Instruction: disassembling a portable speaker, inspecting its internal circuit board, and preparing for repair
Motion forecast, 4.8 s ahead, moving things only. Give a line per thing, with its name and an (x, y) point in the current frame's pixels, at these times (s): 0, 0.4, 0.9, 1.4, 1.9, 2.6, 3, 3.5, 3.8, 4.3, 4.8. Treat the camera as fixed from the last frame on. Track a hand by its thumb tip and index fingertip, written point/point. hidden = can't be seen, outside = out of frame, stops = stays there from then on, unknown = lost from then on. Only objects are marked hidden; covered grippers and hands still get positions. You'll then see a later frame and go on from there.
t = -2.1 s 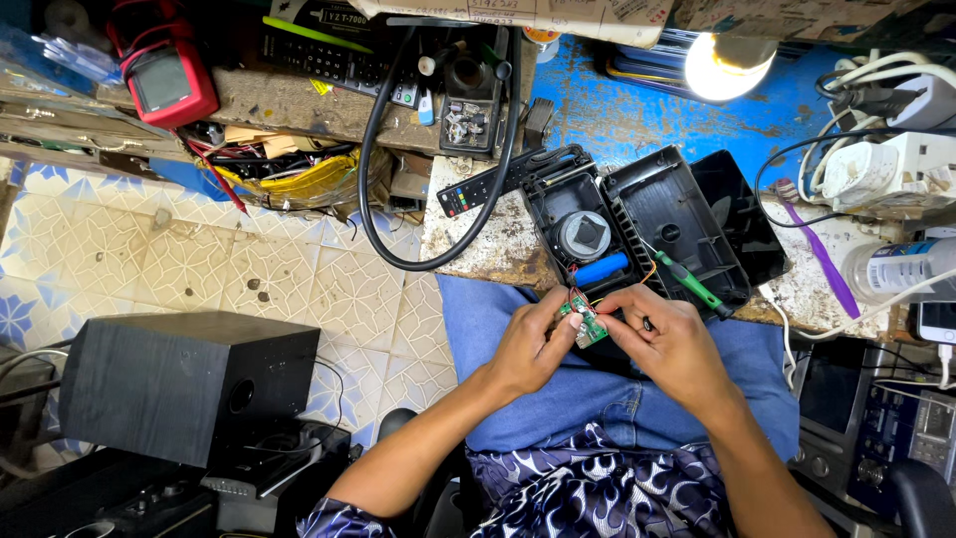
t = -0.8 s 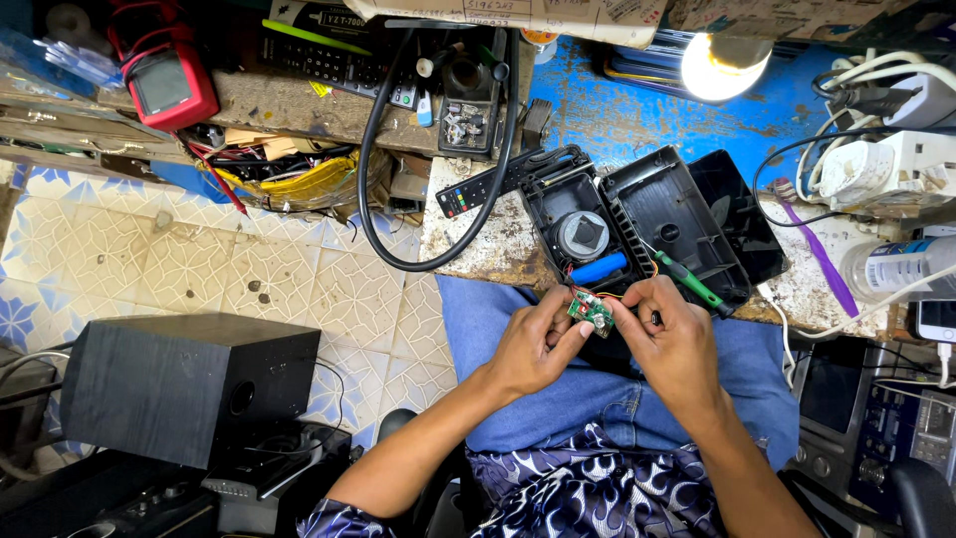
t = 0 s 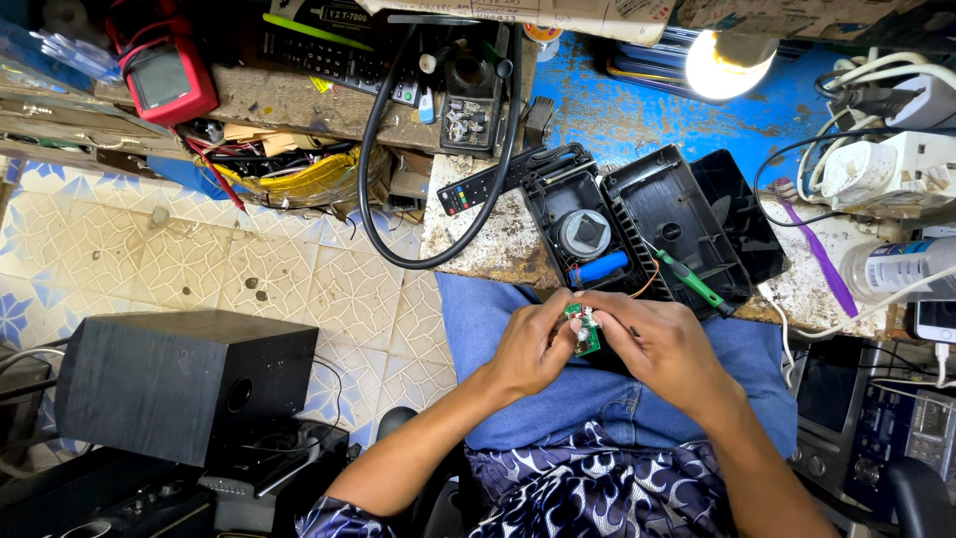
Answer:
small green circuit board: (583, 329) (583, 326) (578, 323) (579, 320) (584, 318) (578, 310) (581, 309) (581, 310) (577, 311) (579, 311) (578, 322)
small black connector plug: hidden hidden hidden hidden hidden (629, 318) (644, 326) (649, 326) (651, 324) (652, 325) hidden
left hand: (576, 326)/(580, 321) (578, 324)/(580, 320) (559, 304)/(591, 305) (563, 306)/(590, 306) (568, 310)/(588, 307) (574, 308)/(589, 298) (566, 306)/(586, 295) (573, 315)/(583, 299) (566, 307)/(586, 298) stops
right hand: (598, 309)/(568, 295) (593, 312)/(576, 306) (594, 308)/(576, 296) (594, 305)/(577, 297) (590, 298)/(575, 292) (594, 309)/(589, 284) (606, 311)/(607, 305) (609, 310)/(604, 305) (611, 311)/(605, 305) (612, 311)/(606, 306) (584, 315)/(568, 300)

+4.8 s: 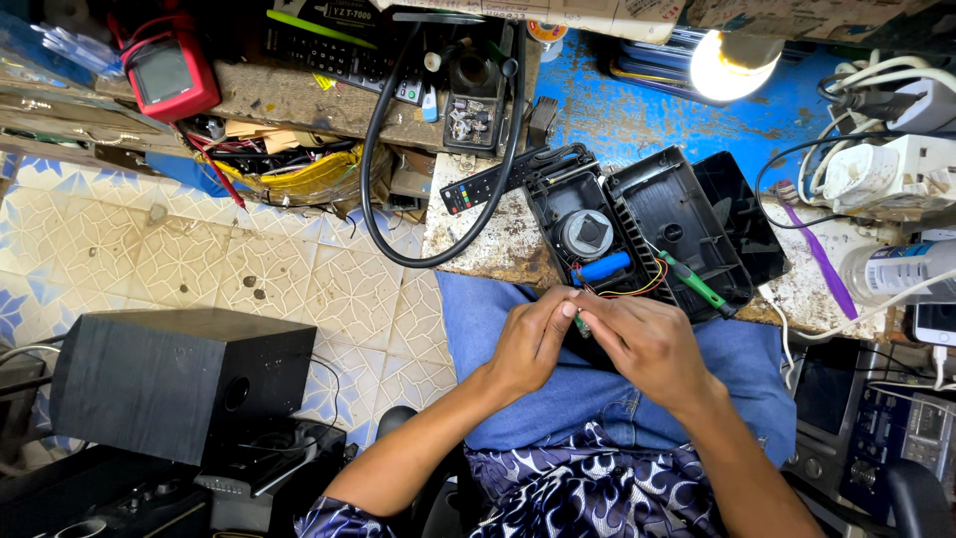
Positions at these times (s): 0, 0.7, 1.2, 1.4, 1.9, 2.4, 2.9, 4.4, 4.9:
small green circuit board: (581, 321) (569, 328) (564, 328) (564, 327) (563, 331) (559, 335) (562, 335) (589, 333) (591, 338)
small black connector plug: hidden hidden (627, 314) (631, 311) (622, 322) (613, 333) hidden hidden hidden
left hand: (572, 302)/(591, 302) (561, 294)/(586, 309) (552, 288)/(584, 305) (550, 289)/(582, 306) (553, 292)/(578, 314) (556, 297)/(578, 324) (567, 297)/(574, 322) (599, 345)/(593, 324) (602, 348)/(592, 326)
right hand: (587, 314)/(571, 298) (579, 310)/(570, 303) (585, 294)/(565, 294) (587, 298)/(569, 288) (574, 316)/(562, 298) (574, 312)/(562, 311) (578, 312)/(566, 314) (578, 266)/(571, 263) (585, 272)/(596, 267)

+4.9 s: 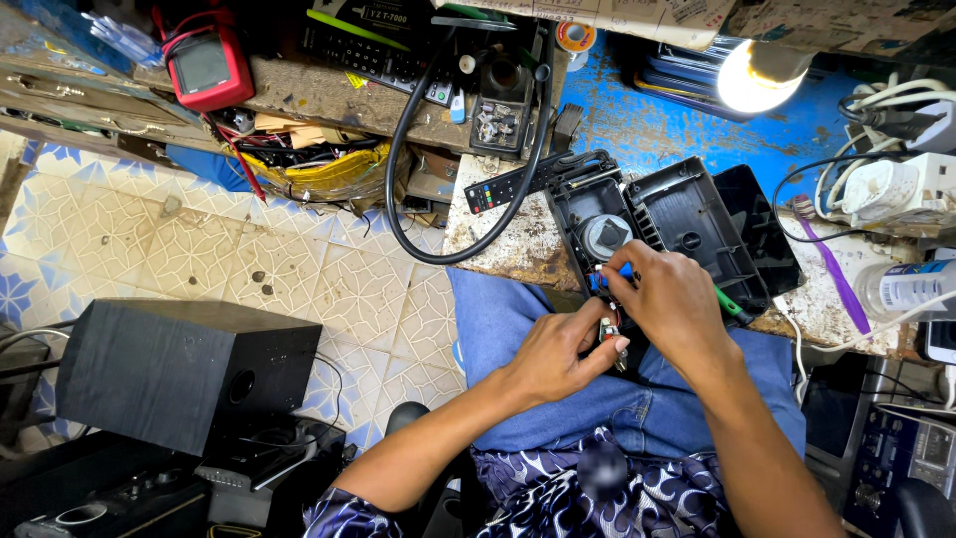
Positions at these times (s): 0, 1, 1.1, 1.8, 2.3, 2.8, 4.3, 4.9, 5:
small green circuit board: (612, 338) (613, 342) (614, 343) (610, 342) (603, 347) (590, 346) (572, 326) stops
left hand: (623, 348)/(613, 327) (622, 348)/(616, 327) (620, 342)/(612, 329) (604, 325)/(618, 317) (595, 318)/(609, 322) (590, 307)/(597, 322) (561, 291)/(584, 314) stops
right hand: (606, 275)/(616, 271) (626, 279)/(611, 268) (638, 281)/(627, 271) (628, 307)/(615, 299) (612, 330)/(593, 321) (607, 331)/(611, 325) (608, 328)/(604, 322) (640, 319)/(626, 296) (627, 312)/(615, 296)

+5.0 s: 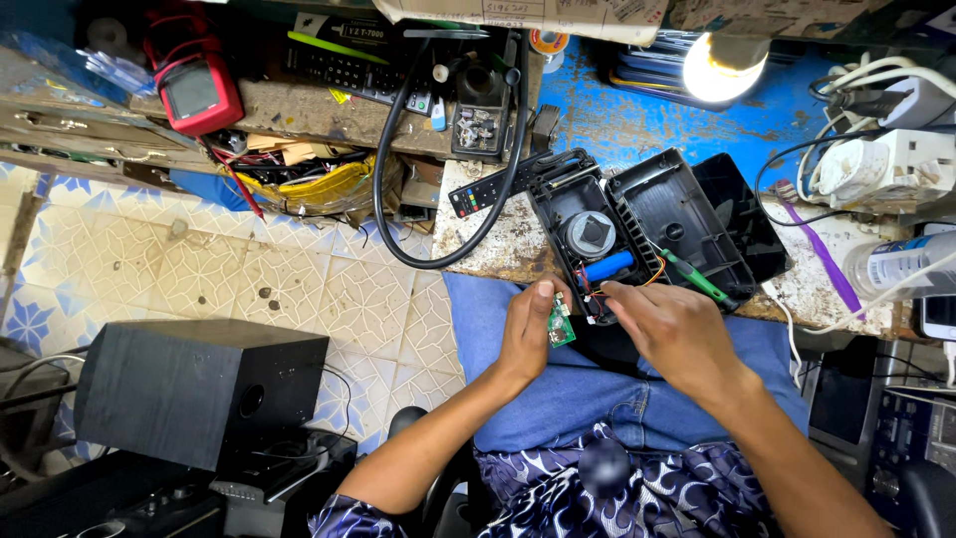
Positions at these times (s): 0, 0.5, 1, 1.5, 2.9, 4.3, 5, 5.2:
small green circuit board: (560, 323) (555, 321) (559, 326) (559, 327) (562, 329) (570, 302) (592, 281) (594, 282)
left hand: (543, 281)/(570, 309) (546, 280)/(570, 310) (579, 295)/(571, 307) (577, 294)/(592, 295) (576, 293)/(593, 304) (545, 272)/(574, 284) (535, 253)/(565, 248) (538, 255)/(573, 233)
right hand: (613, 304)/(599, 289) (612, 314)/(600, 305) (612, 325)/(604, 318) (617, 330)/(609, 321) (587, 353)/(572, 341) (590, 306)/(577, 317) (614, 289)/(601, 294) (608, 285)/(597, 290)

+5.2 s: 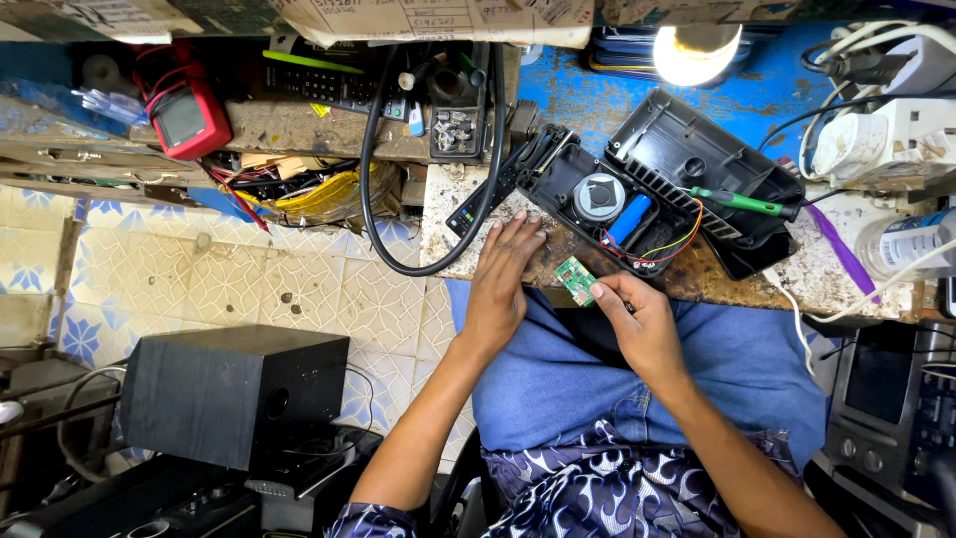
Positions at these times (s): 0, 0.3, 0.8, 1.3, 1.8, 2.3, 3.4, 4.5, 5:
small green circuit board: (577, 281) (581, 281) (588, 275) (571, 265) (568, 256) stops
left hand: (515, 258)/(547, 235) (515, 257)/(538, 221) (531, 260)/(545, 229) (505, 259)/(520, 244) (506, 257)/(510, 245) (504, 255)/(507, 249) (543, 310)/(558, 311) (565, 335)/(582, 319) (562, 325)/(576, 319)
right hand: (591, 284)/(581, 289) (597, 284)/(587, 289) (613, 280)/(597, 283) (585, 277)/(587, 274) (582, 293)/(586, 284) (596, 346)/(561, 321) (585, 352)/(586, 332) (595, 351)/(593, 334) (592, 344)/(596, 328)

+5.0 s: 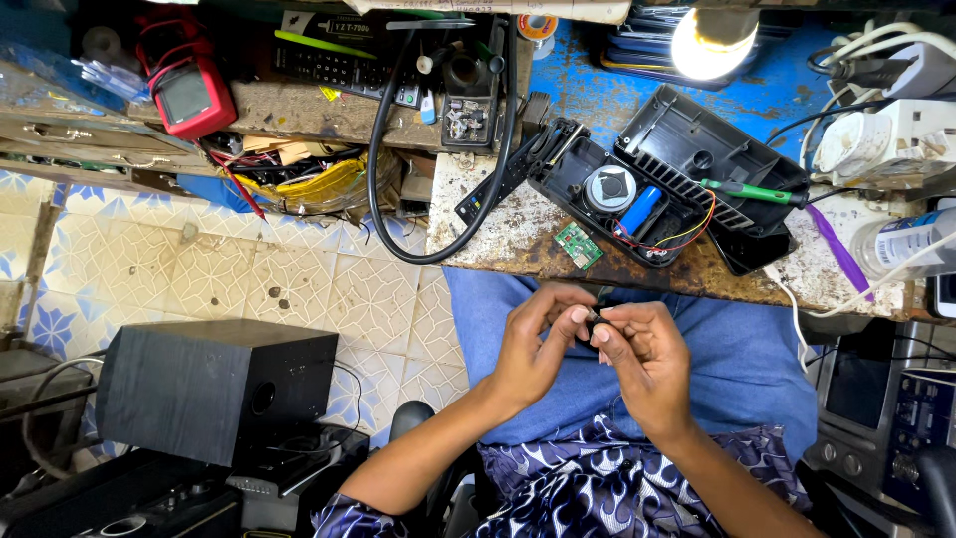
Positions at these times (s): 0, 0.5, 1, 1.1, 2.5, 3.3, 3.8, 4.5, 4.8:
small green circuit board: (578, 245) (578, 245) (578, 245) (578, 245) (580, 245) (585, 268) (611, 283) (580, 273) (581, 272)
small black connector plug: (593, 318) (592, 316) (595, 324) (597, 325) (610, 321) (633, 306) (638, 281) (624, 282) (596, 288)
left hand: (577, 307)/(591, 301) (591, 307)/(590, 312) (595, 310)/(591, 314) (596, 317)/(592, 317) (570, 265)/(580, 243) (573, 278)/(585, 274) (583, 286)/(611, 303) (559, 278)/(564, 270) (560, 278)/(563, 266)
right hand: (604, 329)/(608, 313) (598, 325)/(600, 306) (602, 321)/(590, 340) (610, 329)/(595, 346) (624, 330)/(607, 343) (646, 320)/(625, 320) (646, 290)/(634, 292) (636, 294)/(616, 312) (606, 298)/(588, 316)

